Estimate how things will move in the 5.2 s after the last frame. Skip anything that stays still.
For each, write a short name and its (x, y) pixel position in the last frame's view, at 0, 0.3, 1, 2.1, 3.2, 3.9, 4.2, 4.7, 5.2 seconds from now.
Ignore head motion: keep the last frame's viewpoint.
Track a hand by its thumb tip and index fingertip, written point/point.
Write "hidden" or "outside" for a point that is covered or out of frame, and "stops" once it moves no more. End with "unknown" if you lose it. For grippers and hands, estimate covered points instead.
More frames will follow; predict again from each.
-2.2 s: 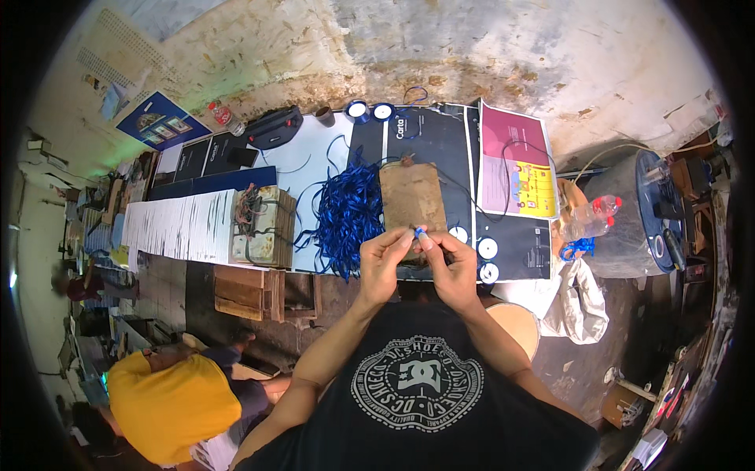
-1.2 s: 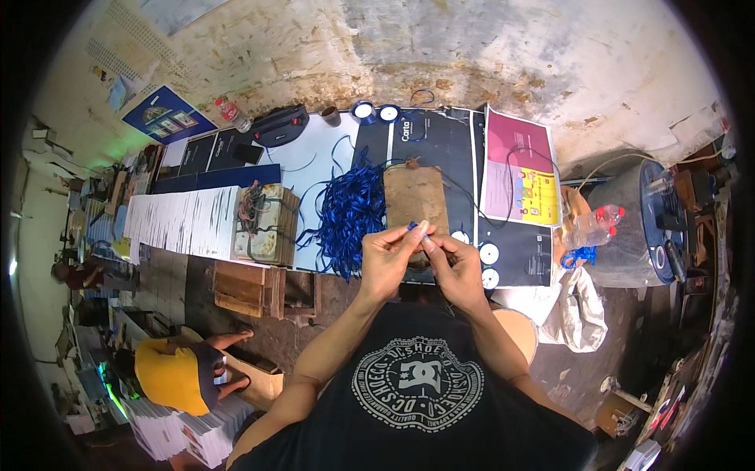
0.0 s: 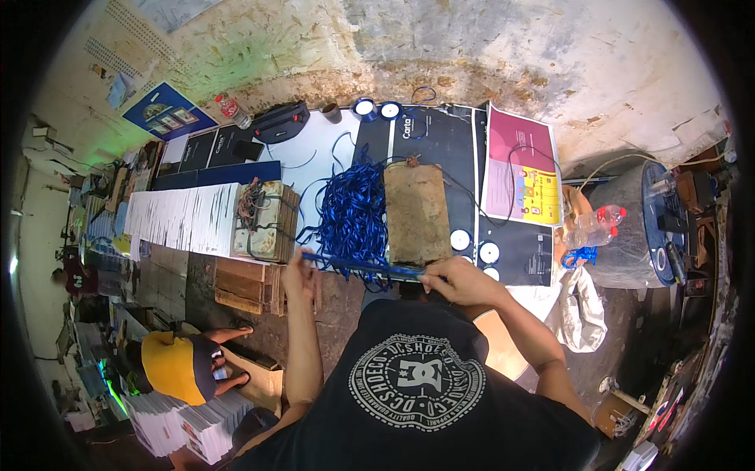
bunch of blue ribbon strands: (363, 266) (397, 280) (411, 195) (418, 179) (418, 203) (420, 241) (418, 223) (415, 176) (415, 174)
left hand: (296, 248)/(303, 250) (380, 262)/(363, 238) (398, 194)/(394, 206) (405, 181)/(403, 191) (407, 205)/(405, 213) (406, 240)/(404, 247) (406, 220)/(403, 228) (405, 175)/(400, 184) (404, 173)/(401, 181)
right hand: (425, 279)/(431, 287) (413, 289)/(422, 297) (420, 195)/(426, 206) (425, 176)/(433, 185) (429, 200)/(433, 206) (435, 241)/(434, 246) (433, 223)/(434, 230) (428, 174)/(431, 182) (426, 170)/(430, 179)

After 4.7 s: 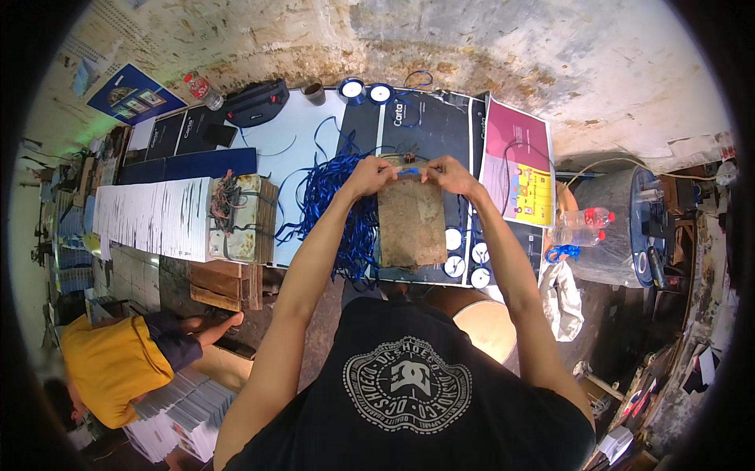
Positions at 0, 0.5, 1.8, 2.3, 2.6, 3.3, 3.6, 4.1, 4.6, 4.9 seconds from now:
bunch of blue ribbon strands: (409, 172) (409, 169) (407, 251) (408, 214) (406, 177) (407, 170) (408, 179) (407, 230) (408, 219) (436, 168)
left hand: (398, 171)/(392, 180) (396, 168)/(392, 175) (396, 250)/(392, 257) (395, 210)/(389, 219) (394, 173)/(388, 181) (395, 167)/(392, 175) (396, 175)/(390, 184) (396, 226)/(391, 235) (398, 217)/(393, 227) (365, 162)/(365, 170)
right hand: (424, 172)/(426, 179) (422, 167)/(425, 176) (421, 252)/(426, 256) (425, 215)/(427, 220) (422, 176)/(424, 181) (422, 168)/(425, 174) (421, 177)/(423, 182) (421, 233)/(424, 237) (422, 220)/(424, 224) (442, 168)/(443, 169)

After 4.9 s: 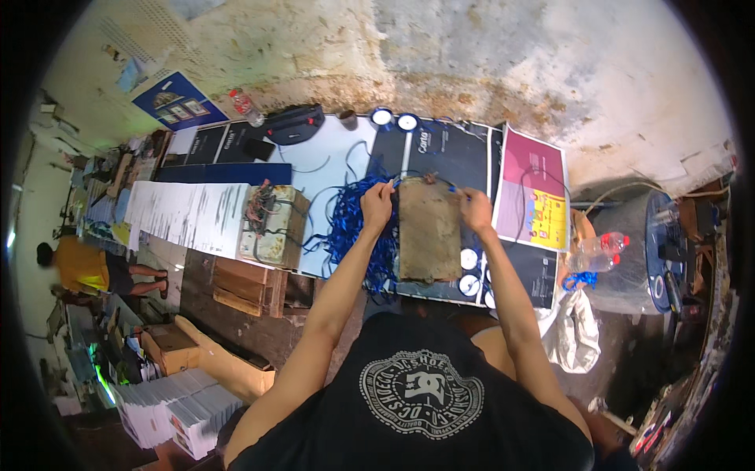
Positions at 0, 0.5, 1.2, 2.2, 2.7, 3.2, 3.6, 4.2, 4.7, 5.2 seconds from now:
bunch of blue ribbon strands: (454, 191) (548, 265) (533, 265) (461, 250) (461, 257) (416, 253) (384, 253) (381, 261) (383, 251) (418, 226)
left hand: (390, 182)/(390, 190) (309, 204)/(330, 213) (271, 109)/(285, 107) (455, 261)/(458, 250) (410, 231)/(427, 232) (398, 244)/(407, 261) (372, 266)/(385, 258) (377, 262)/(396, 261) (386, 256)/(403, 246) (416, 239)/(428, 243)
right hand: (459, 190)/(461, 193) (550, 268)/(540, 273) (537, 271)/(526, 278) (464, 259)/(459, 261) (460, 235)/(456, 241) (422, 253)/(427, 259) (395, 263)/(393, 262) (394, 273)/(389, 267) (396, 262)/(392, 258) (428, 242)/(425, 232)

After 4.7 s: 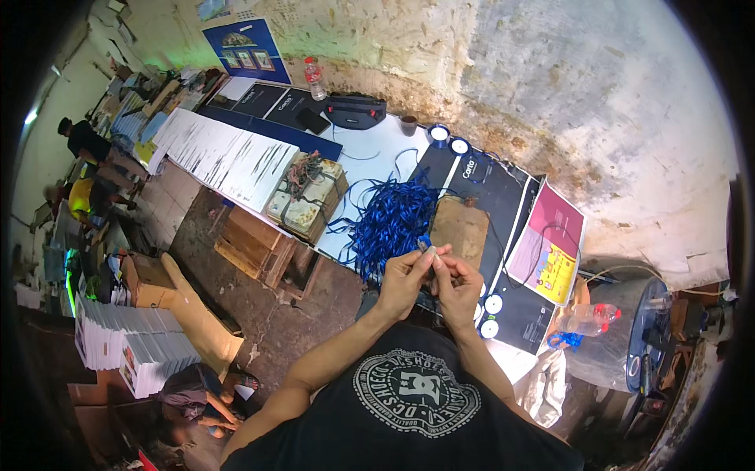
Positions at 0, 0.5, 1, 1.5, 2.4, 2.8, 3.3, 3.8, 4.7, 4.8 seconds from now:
bunch of blue ribbon strands: (427, 247) (464, 236) (422, 245) (429, 263) (422, 266) (422, 277) (443, 292) (466, 309) (488, 281) (482, 271)
left hand: (429, 252)/(445, 249) (460, 246)/(468, 253) (420, 254)/(432, 258) (400, 231)/(414, 223) (355, 232)/(366, 226) (345, 241)/(357, 236) (421, 296)/(420, 275) (465, 319)/(452, 317) (478, 286)/(473, 280) (468, 273)/(465, 274)
right hand: (437, 260)/(433, 256) (468, 252)/(466, 243) (429, 280)/(424, 270) (447, 290)/(455, 301) (494, 299)/(495, 307) (483, 304)/(483, 308) (449, 320)/(452, 318) (472, 309)/(473, 313) (493, 284)/(499, 292) (487, 273)/(495, 286)

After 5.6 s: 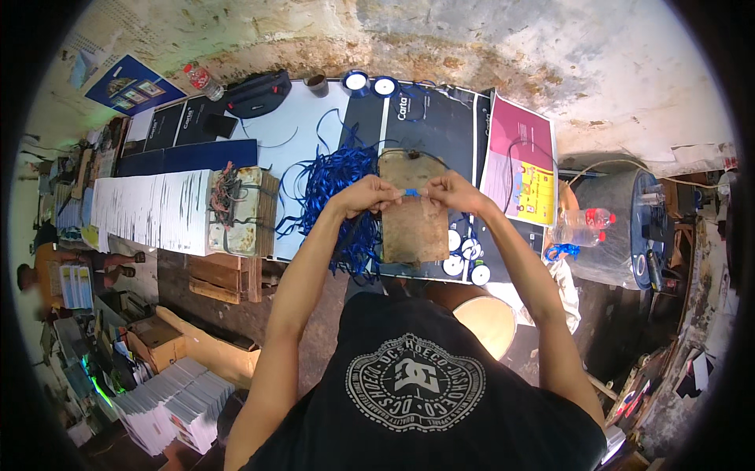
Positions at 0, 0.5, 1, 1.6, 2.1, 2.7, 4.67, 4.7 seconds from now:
bunch of blue ribbon strands: (410, 193) (414, 173) (413, 173) (412, 190) (412, 226) (412, 232) (505, 218) (512, 230)
left hand: (403, 194)/(398, 207) (404, 175)/(401, 185) (402, 175)/(401, 185) (404, 191)/(399, 200) (402, 228)/(402, 236) (405, 235)/(402, 244) (258, 241)/(274, 245) (250, 254)/(267, 257)
right hand: (423, 193)/(429, 206) (425, 172)/(428, 177) (425, 173)/(428, 177) (426, 189)/(428, 194) (424, 224)/(426, 229) (424, 233)/(426, 236) (507, 220)/(501, 227) (512, 229)/(506, 236)

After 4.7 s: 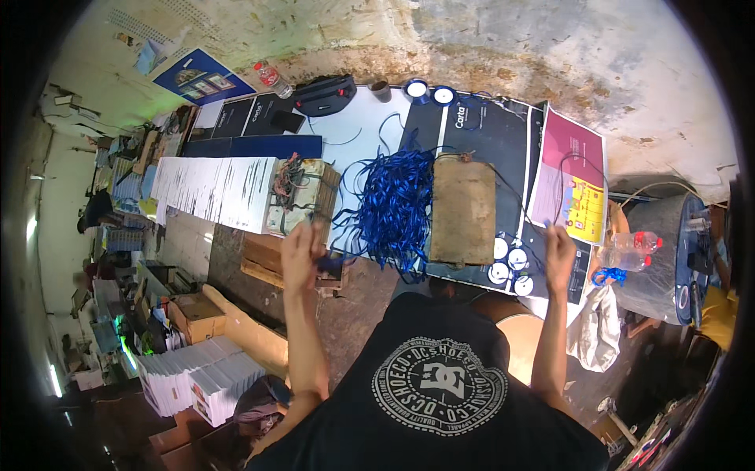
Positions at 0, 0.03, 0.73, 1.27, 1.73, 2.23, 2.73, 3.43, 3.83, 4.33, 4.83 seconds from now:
bunch of blue ribbon strands: (550, 227) (555, 240) (539, 270) (530, 284) (525, 296) (542, 310) (504, 334) (490, 325) (564, 294) (577, 232) (472, 224)
left hand: (313, 220)/(327, 227) (304, 230)/(319, 236) (358, 149)/(355, 149) (357, 181)/(354, 177) (329, 167)/(326, 169) (335, 160)/(331, 161) (361, 154)/(357, 157) (364, 136)/(361, 137) (311, 81)/(306, 83) (212, 159)/(210, 145) (463, 235)/(463, 215)
right hand: (551, 229)/(546, 236) (556, 239)/(550, 246) (543, 273)/(534, 281) (533, 287)/(524, 295) (533, 301)/(524, 307) (554, 309)/(542, 310) (549, 340)/(541, 336) (527, 331)/(517, 328) (579, 291)/(568, 291) (581, 233)/(571, 237) (478, 233)/(470, 235)

